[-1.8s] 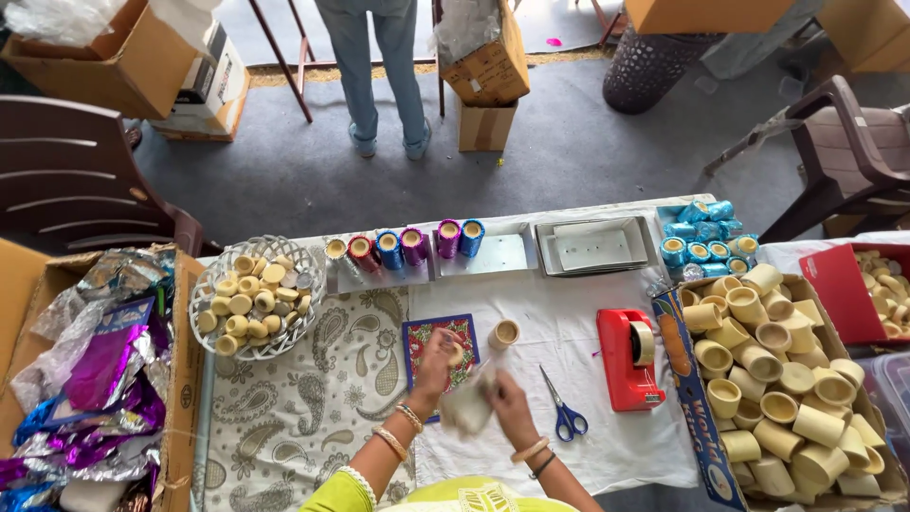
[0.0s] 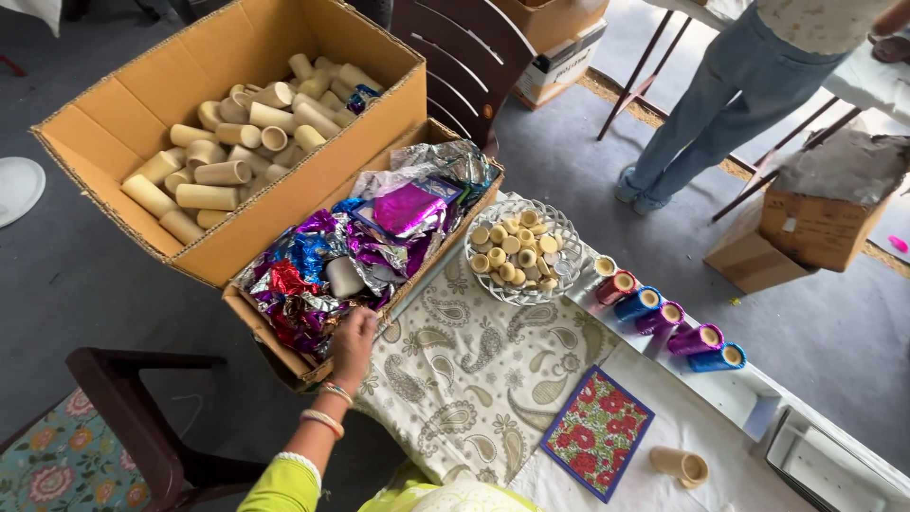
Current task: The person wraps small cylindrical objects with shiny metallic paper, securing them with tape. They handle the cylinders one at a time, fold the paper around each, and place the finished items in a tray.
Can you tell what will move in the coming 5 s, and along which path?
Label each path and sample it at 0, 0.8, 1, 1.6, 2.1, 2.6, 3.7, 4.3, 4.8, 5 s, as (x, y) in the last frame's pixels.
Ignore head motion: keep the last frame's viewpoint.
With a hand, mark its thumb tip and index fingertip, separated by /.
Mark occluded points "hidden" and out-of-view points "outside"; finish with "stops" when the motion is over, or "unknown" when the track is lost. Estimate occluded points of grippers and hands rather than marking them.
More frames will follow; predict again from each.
copper and silver foil sheet: (360, 315) (360, 315) (356, 301) (368, 316) (379, 310) (386, 307) (485, 344) (573, 437) (599, 443) (595, 451)
left hand: (373, 317)/(373, 316) (354, 327)/(347, 303) (352, 317)/(346, 310) (383, 339)/(388, 333) (366, 316)/(370, 304) (362, 326)/(379, 291) (372, 324)/(385, 304) (552, 383)/(551, 379) (596, 396)/(596, 369) (618, 435)/(630, 423)

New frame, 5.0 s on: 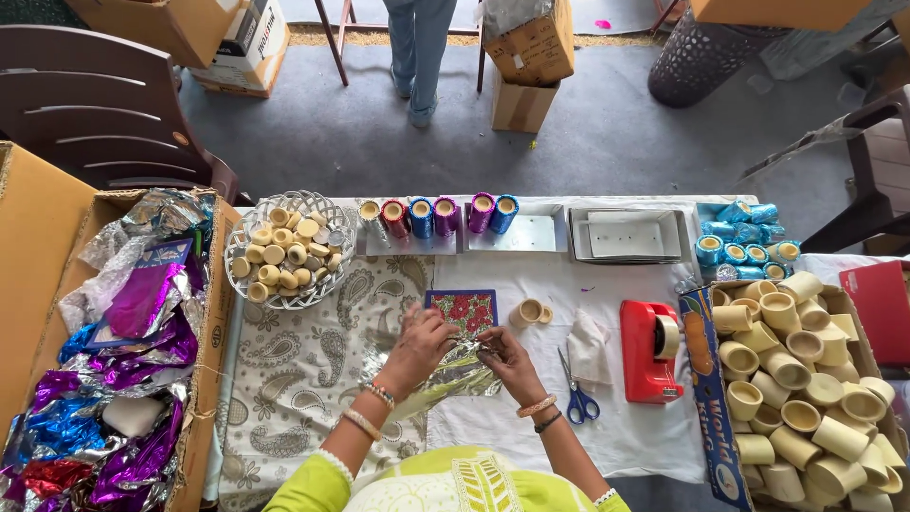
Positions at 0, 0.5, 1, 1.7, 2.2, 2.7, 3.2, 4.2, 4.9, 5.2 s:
copper and silver foil sheet: (444, 370) (456, 381) (468, 375) (464, 350) (459, 336) (446, 319) (453, 339) (460, 378) (454, 351) (457, 358)
left hand: (452, 342)/(453, 325) (460, 343)/(456, 342) (465, 349)/(467, 339) (456, 342)/(456, 335) (457, 342)/(459, 333) (464, 356)/(464, 333) (465, 357)/(465, 336) (456, 360)/(465, 343) (422, 314)/(421, 309) (468, 331)/(459, 333)
right hand: (482, 355)/(483, 339) (481, 355)/(487, 332) (493, 332)/(494, 331) (485, 353)/(483, 350) (480, 366)/(481, 355) (474, 352)/(478, 347) (482, 358)/(488, 348) (490, 347)/(487, 314) (491, 341)/(488, 334) (483, 348)/(481, 343)

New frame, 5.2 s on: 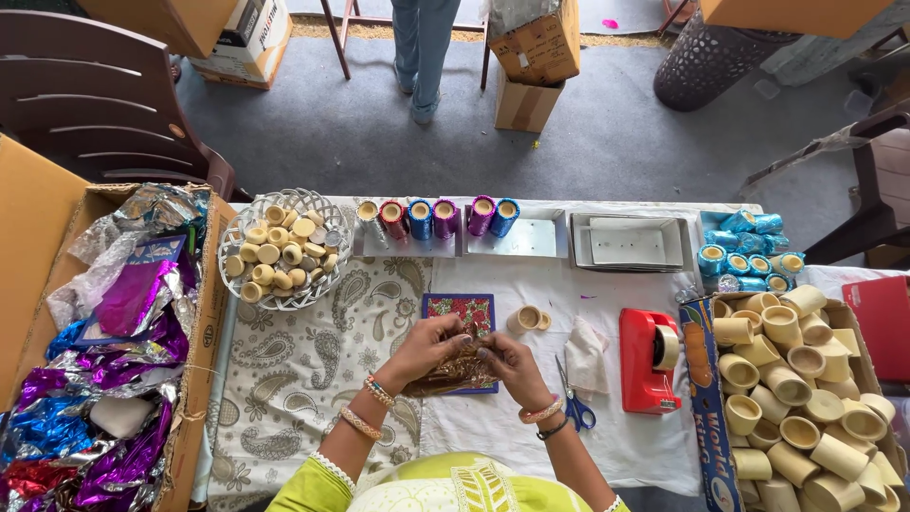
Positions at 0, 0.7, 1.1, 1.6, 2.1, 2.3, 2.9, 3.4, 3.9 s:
copper and silver foil sheet: (455, 366) (465, 361) (470, 362) (463, 373) (488, 368) (483, 364) (470, 374) (461, 369) (455, 374)
left hand: (467, 338)/(457, 339) (461, 342)/(444, 339) (480, 353)/(472, 339) (448, 349)/(445, 346) (311, 349)/(310, 353) (290, 354)/(287, 351) (328, 364)/(320, 358) (449, 349)/(449, 348) (450, 358)/(448, 338)
right hand: (481, 355)/(479, 350) (491, 346)/(485, 345) (489, 347)/(481, 340) (483, 352)/(477, 350) (521, 348)/(513, 347) (519, 349)/(511, 348) (505, 356)/(498, 355) (486, 346)/(477, 343) (473, 348)/(467, 350)

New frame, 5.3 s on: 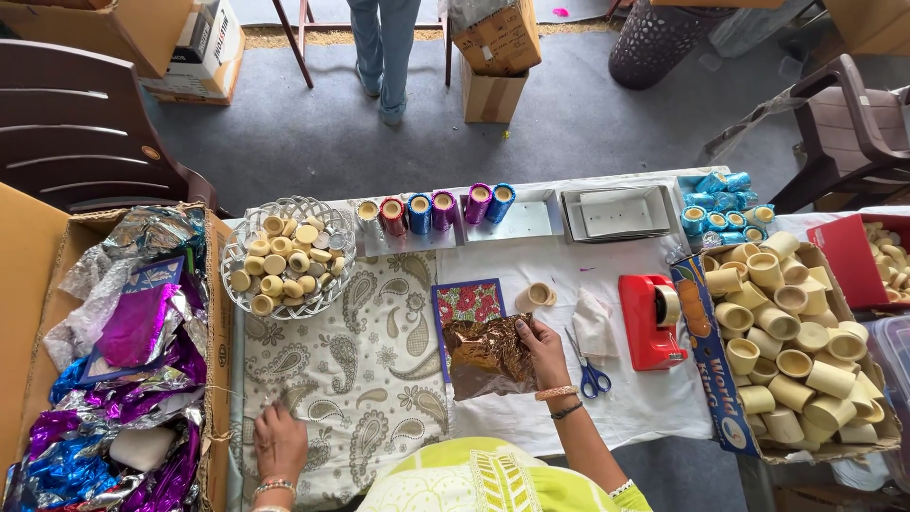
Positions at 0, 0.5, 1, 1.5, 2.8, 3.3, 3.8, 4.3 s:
copper and silver foil sheet: (489, 356) (473, 344) (464, 343) (460, 339) (466, 349) (466, 348) (470, 353) (471, 354)
left hand: (296, 418)/(280, 411) (453, 339)/(448, 325) (407, 319)/(404, 324) (406, 332)/(404, 334) (467, 376)/(447, 323) (446, 367)/(434, 330) (452, 423)/(444, 379) (440, 429)/(438, 400)
right hand: (519, 323)/(510, 323) (491, 308)/(487, 308) (513, 323)/(511, 325) (504, 342)/(499, 337) (473, 364)/(487, 323) (490, 350)/(500, 318) (460, 361)/(451, 327) (435, 365)/(421, 337)

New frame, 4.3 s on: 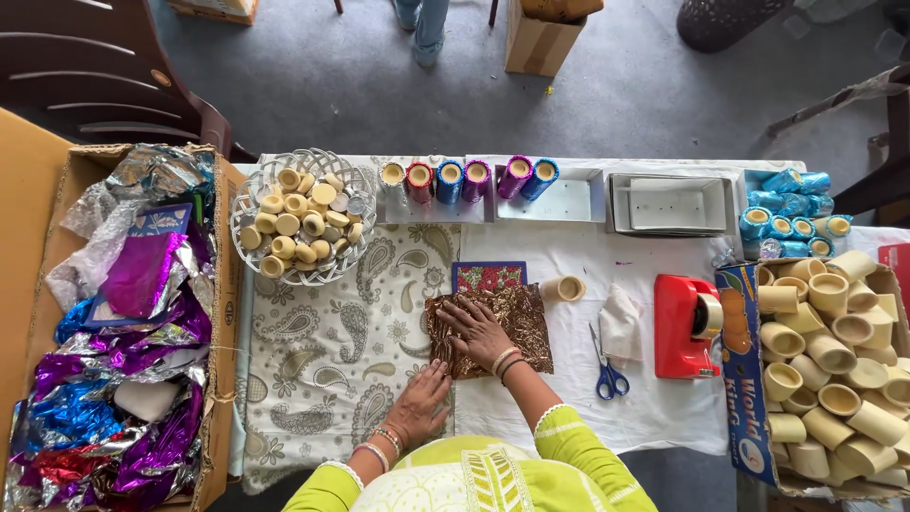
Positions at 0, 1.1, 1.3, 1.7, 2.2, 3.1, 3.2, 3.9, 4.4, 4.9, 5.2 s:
left hand: (447, 402)/(448, 373) (437, 347)/(434, 343) (437, 348)/(435, 343) (437, 349)/(436, 343) (435, 349)/(431, 346) (426, 338)/(422, 332) (437, 341)/(432, 334) (442, 340)/(444, 336) (439, 332)/(434, 331) (403, 329)/(401, 334) (300, 368)/(303, 360)
right hand: (449, 337)/(438, 307) (447, 347)/(442, 339) (445, 348)/(443, 341) (449, 341)/(449, 336) (450, 338)/(435, 324) stops

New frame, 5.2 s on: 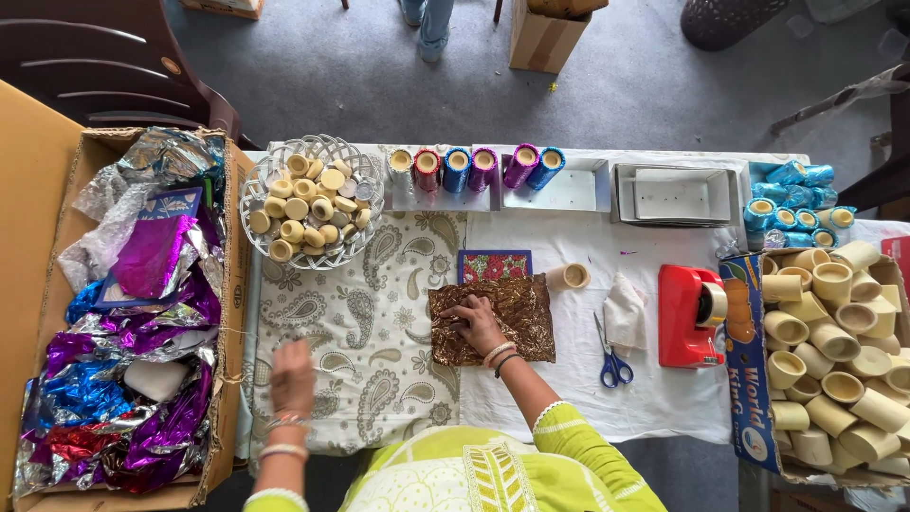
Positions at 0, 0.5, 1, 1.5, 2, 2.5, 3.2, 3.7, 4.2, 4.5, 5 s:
copper and silver foil sheet: (492, 320) (491, 321) (497, 306) (506, 260) (493, 289) (494, 300) (492, 300) (492, 300) (492, 300) (493, 298) (492, 282)
beige hollow cylinder: (569, 277) (569, 277) (569, 277) (569, 277) (569, 277) (569, 277) (565, 279) (496, 310) stops
left hand: (304, 358)/(307, 350) (289, 395)/(282, 387) (455, 296)/(451, 262) (443, 258)/(448, 253) (470, 299)/(457, 264) (458, 305)/(463, 281) (463, 325)/(460, 284) (462, 326)/(460, 286) (469, 358)/(471, 316) (459, 348)/(469, 340) (467, 313)/(462, 309)
right hand: (455, 329)/(442, 314) (482, 327)/(477, 313) (536, 330)/(543, 322) (550, 309)/(544, 298) (510, 348)/(499, 337) (490, 328)/(500, 292) (542, 293)/(566, 272) (500, 327)/(496, 297) (503, 327)/(495, 306) (497, 341)/(500, 308) (507, 321)/(498, 303)

